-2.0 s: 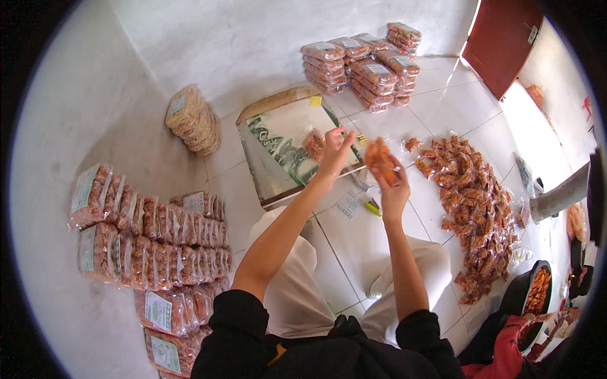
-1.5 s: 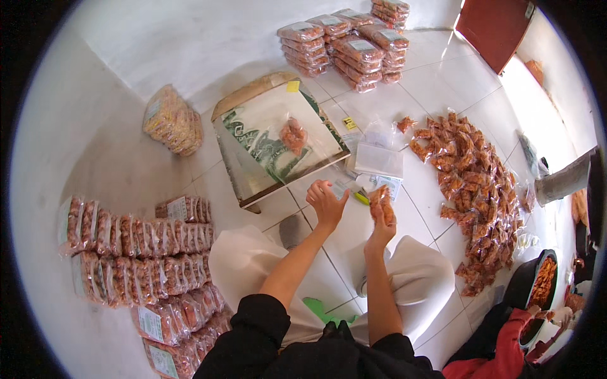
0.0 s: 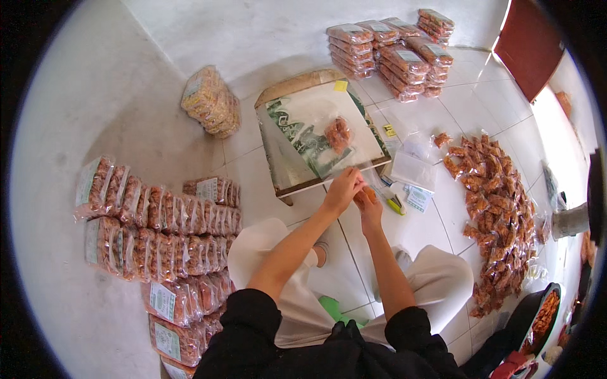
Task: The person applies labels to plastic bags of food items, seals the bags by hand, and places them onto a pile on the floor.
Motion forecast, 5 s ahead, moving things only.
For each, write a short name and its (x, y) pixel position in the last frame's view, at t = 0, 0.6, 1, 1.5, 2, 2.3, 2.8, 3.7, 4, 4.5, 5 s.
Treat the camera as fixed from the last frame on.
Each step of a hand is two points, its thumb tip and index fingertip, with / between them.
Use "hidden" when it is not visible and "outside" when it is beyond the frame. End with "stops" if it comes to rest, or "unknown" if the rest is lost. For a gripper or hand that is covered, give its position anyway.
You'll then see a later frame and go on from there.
large clear plastic bag: (343, 152) (340, 152) (334, 149) (332, 144) (327, 144) stops
handful of orange snack packets: (365, 197) (330, 152) (319, 131) (320, 140) stops
handful of orange snack packets: hidden hidden hidden hidden hidden (476, 235) (476, 235) (490, 226) (492, 200) (426, 157) (358, 162)
left hand: (365, 184)/(360, 180) (323, 163)/(310, 155) (324, 166)/(315, 148) (319, 162)/(311, 137) (432, 187)/(436, 154) (473, 231)/(489, 206) (466, 244)/(477, 230) (489, 230)/(487, 219) (486, 221)/(490, 186) (409, 147)/(388, 114) (359, 134)/(357, 133)
right hand: (361, 191)/(359, 184) (331, 168)/(337, 155) (321, 143)/(330, 129) (331, 175)/(339, 151) (444, 230)/(447, 216) (499, 252)/(501, 244) (477, 249)/(474, 250) (489, 234)/(488, 230) (492, 211)/(505, 196) (440, 162)/(448, 140) (349, 184)/(371, 149)

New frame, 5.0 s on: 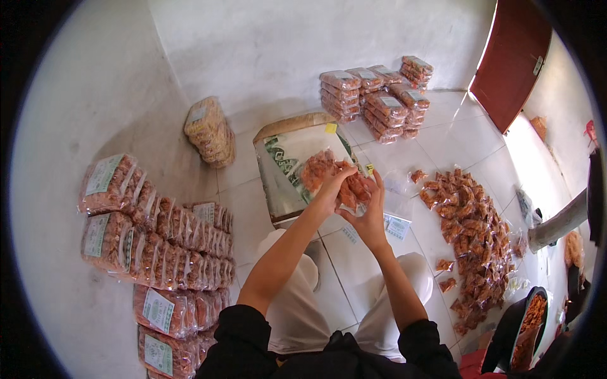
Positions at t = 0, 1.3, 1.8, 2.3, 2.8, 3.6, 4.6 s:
large clear plastic bag: (321, 178) (321, 186) (324, 185) (323, 186) (325, 185) (330, 193) (326, 191)
handful of orange snack packets: (354, 188) (370, 242) (368, 244) (366, 242) (343, 231) (357, 240) (322, 195)
left hand: (355, 166)/(352, 165) (331, 230)/(331, 221) (352, 228)/(342, 217) (339, 224)/(339, 218) (335, 214)/(331, 212) (342, 223)/(339, 222) (308, 186)/(300, 181)
right hand: (346, 205)/(365, 176) (371, 242)/(377, 241) (368, 244)/(374, 242) (367, 243)/(374, 241) (340, 234)/(350, 226) (361, 242)/(365, 237) (323, 197)/(322, 191)

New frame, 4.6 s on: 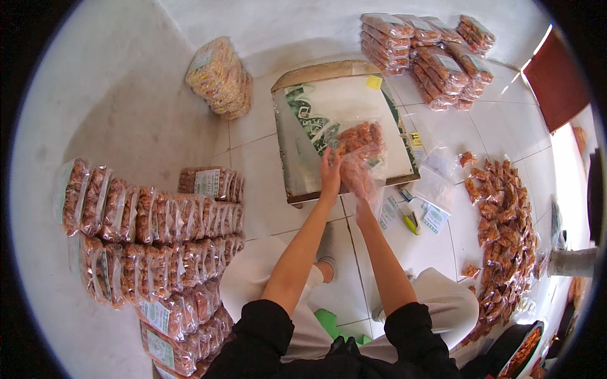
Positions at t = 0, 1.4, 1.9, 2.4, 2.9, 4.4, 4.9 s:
handful of orange snack packets: (356, 173) (340, 147) (347, 142) hidden hidden hidden hidden
left hand: (339, 156)/(329, 146) (337, 184)/(336, 167) (348, 147)/(324, 143) (342, 150)/(326, 142) (335, 169)/(322, 158) (361, 139)/(366, 121) (354, 127)/(354, 109)
right hand: (357, 176)/(357, 165) (344, 167)/(347, 152) (352, 147)/(359, 138) (359, 167)/(359, 156) (338, 169)/(339, 146) (365, 145)/(377, 132) (361, 153)/(365, 147)

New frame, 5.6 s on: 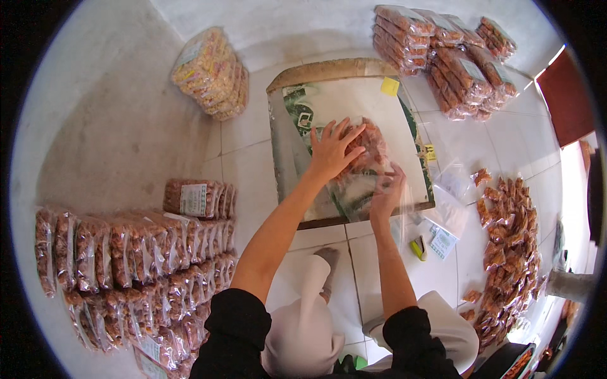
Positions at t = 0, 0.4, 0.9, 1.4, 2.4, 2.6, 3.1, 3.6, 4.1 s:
heap of small snack packets: (510, 251) (510, 251) (510, 251) (510, 251) (510, 251) (510, 251) (510, 251) (510, 251) (489, 262)
right hand: (384, 171)/(390, 166) (378, 163)/(385, 156) (373, 163)/(380, 146) (370, 191)/(386, 168) (399, 253)/(396, 235) (445, 276)/(448, 260) (501, 353)/(506, 348) (516, 308)/(517, 309) (513, 285)/(518, 286)

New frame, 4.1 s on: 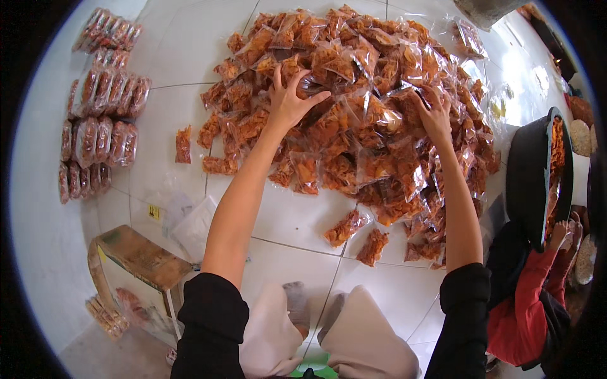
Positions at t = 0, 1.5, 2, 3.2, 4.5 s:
large clear plastic bag: (138, 308) (138, 308) (138, 308) (138, 308) (151, 298)
heap of small snack packets: (356, 114) (365, 167) (347, 156) stops
handful of orange snack packets: hidden hidden (317, 230) (166, 367) (221, 336)
left hand: (329, 97)/(305, 72) (304, 251)/(298, 235) (293, 231)/(294, 215) (148, 376)/(158, 356) (192, 325)/(176, 324)
right hand: (410, 103)/(422, 88) (384, 225)/(385, 214) (336, 223)/(356, 212) (165, 373)/(145, 353) (212, 333)/(211, 326)

